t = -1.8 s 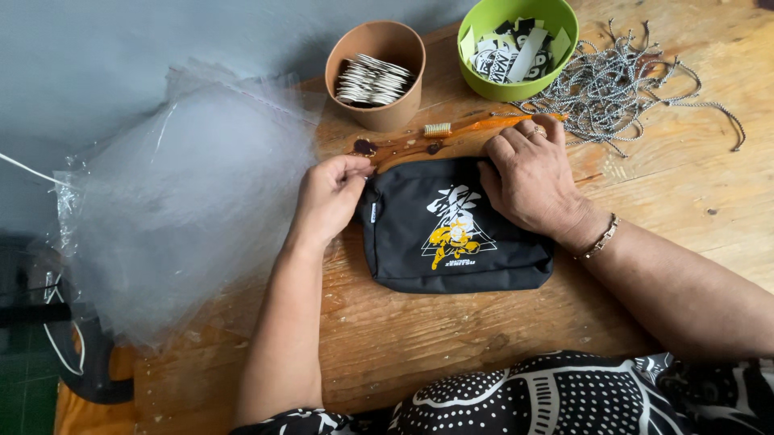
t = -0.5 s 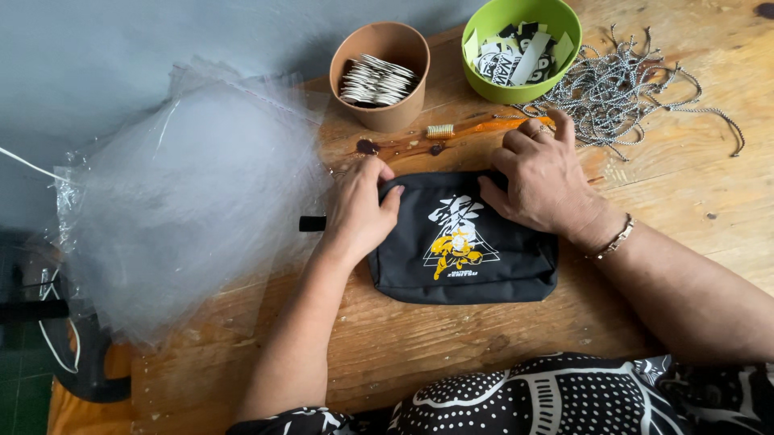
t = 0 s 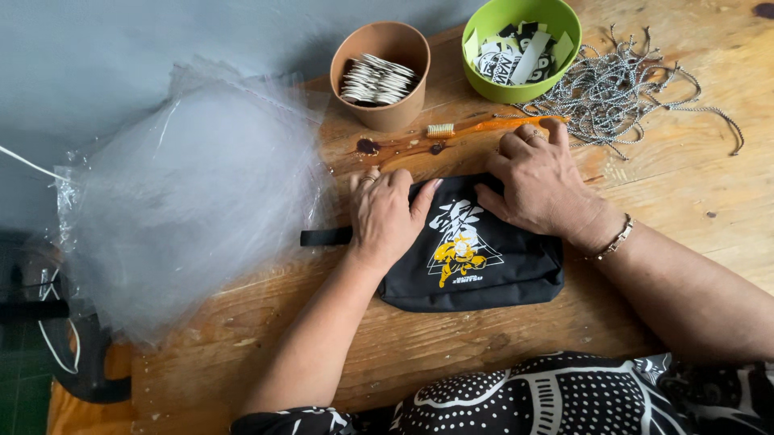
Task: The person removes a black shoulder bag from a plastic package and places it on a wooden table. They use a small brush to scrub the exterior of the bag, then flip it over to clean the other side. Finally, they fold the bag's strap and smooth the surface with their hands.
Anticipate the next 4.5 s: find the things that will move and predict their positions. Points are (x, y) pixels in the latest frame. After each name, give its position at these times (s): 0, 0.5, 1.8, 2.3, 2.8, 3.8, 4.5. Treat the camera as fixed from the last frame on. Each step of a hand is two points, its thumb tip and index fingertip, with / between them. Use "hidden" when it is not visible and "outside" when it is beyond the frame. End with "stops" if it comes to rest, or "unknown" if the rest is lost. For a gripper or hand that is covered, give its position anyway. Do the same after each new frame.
black printed zip bag: (467, 244) (469, 245) (471, 252) (457, 248) (457, 248) (454, 242) (451, 241)
left hand: (441, 187)/(407, 194) (448, 204)/(418, 190) (422, 238)/(413, 179) (513, 258)/(493, 193) (517, 263)/(500, 194) (504, 248)/(480, 187) (468, 239)/(461, 190)
right hand: (476, 189)/(499, 174) (478, 190)/(496, 172) (482, 191)/(496, 172) (517, 171)/(531, 170) (503, 183)/(501, 181) (447, 226)/(464, 173) (444, 228)/(463, 161)

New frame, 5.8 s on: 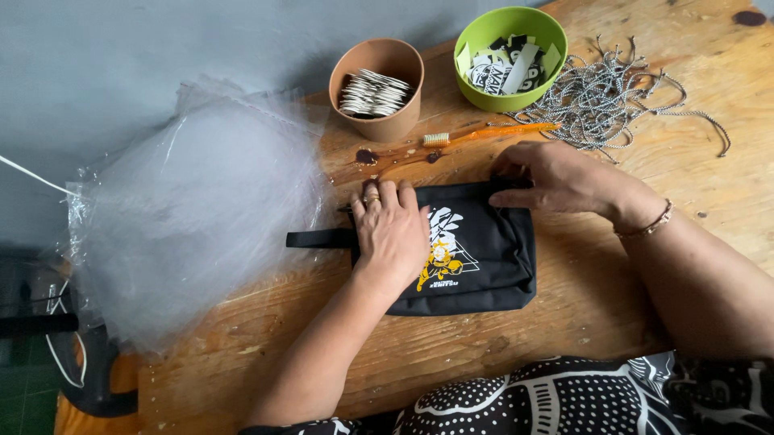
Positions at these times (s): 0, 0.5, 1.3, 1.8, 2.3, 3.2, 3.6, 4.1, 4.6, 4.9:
black printed zip bag: (446, 248) (462, 253) (451, 212) (445, 215) stops
left hand: (425, 209)/(404, 188) (410, 226)/(396, 217) (433, 281)/(425, 250) (462, 220)/(432, 174) (454, 230)/(434, 174) (455, 225)/(403, 171) (469, 226)/(414, 174) (477, 248)/(429, 185) stops
right hand: (490, 199)/(492, 178) (503, 190)/(496, 165) (503, 177)/(502, 169) (446, 255)/(452, 188) (434, 263)/(440, 189) (458, 217)/(469, 148) (460, 217)/(469, 148) (439, 248)/(451, 168) (458, 208)/(479, 139) (447, 248)/(447, 172)

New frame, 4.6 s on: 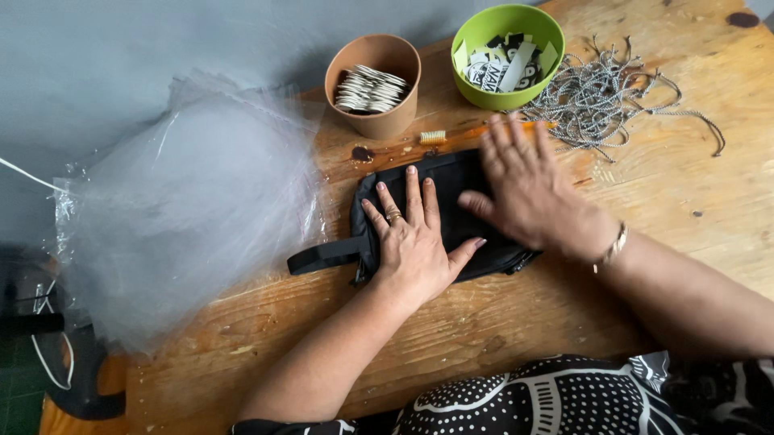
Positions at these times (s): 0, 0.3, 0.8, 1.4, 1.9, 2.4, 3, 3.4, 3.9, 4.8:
black printed zip bag: (444, 217) (442, 216) (440, 217) (439, 215) (442, 215) (442, 214) (438, 206) (445, 207) (455, 256) (445, 273)
left hand: (481, 244)/(427, 182) (477, 247)/(426, 182) (468, 246)/(428, 183) (437, 216)/(385, 169) (470, 237)/(436, 185) (466, 239)/(436, 186) (473, 291)/(454, 198) (436, 229)/(446, 217) (437, 219)/(422, 186) (463, 201)/(454, 187)
right hand: (454, 207)/(476, 137) (443, 247)/(444, 171) (442, 258)/(442, 183) (448, 254)/(444, 176) (474, 236)/(455, 168) (466, 204)/(470, 148) (488, 266)/(477, 229) (501, 266)/(485, 175) (486, 214)/(481, 176) (467, 192)/(459, 178)

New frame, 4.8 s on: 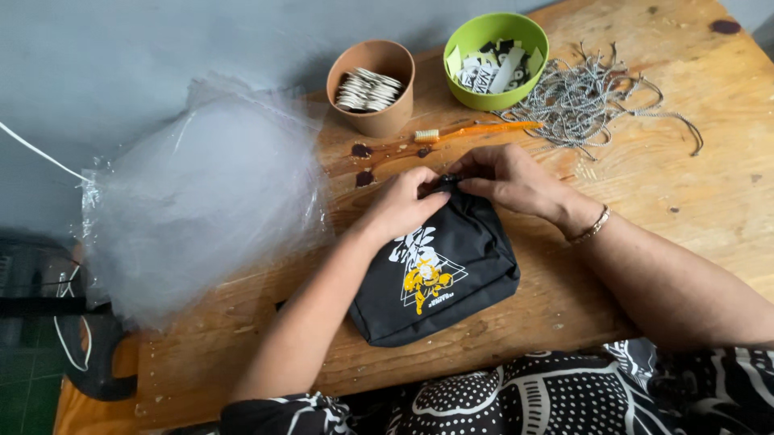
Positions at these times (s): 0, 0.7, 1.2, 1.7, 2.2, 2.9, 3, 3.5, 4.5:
left hand: (450, 196)/(443, 183) (443, 179)/(445, 180) (445, 185)/(445, 179) (446, 184)/(447, 186) (449, 182)/(444, 183) (449, 184)/(445, 187) (449, 184)/(445, 186) (453, 190)/(452, 187) (461, 190)/(457, 191)
right hand: (454, 188)/(447, 175) (445, 169)/(440, 160) (445, 180)/(444, 170) (454, 194)/(453, 184) (458, 192)/(460, 181) (462, 183)/(464, 174) (462, 184)/(466, 173) (472, 198)/(472, 186) (470, 197)/(457, 165)

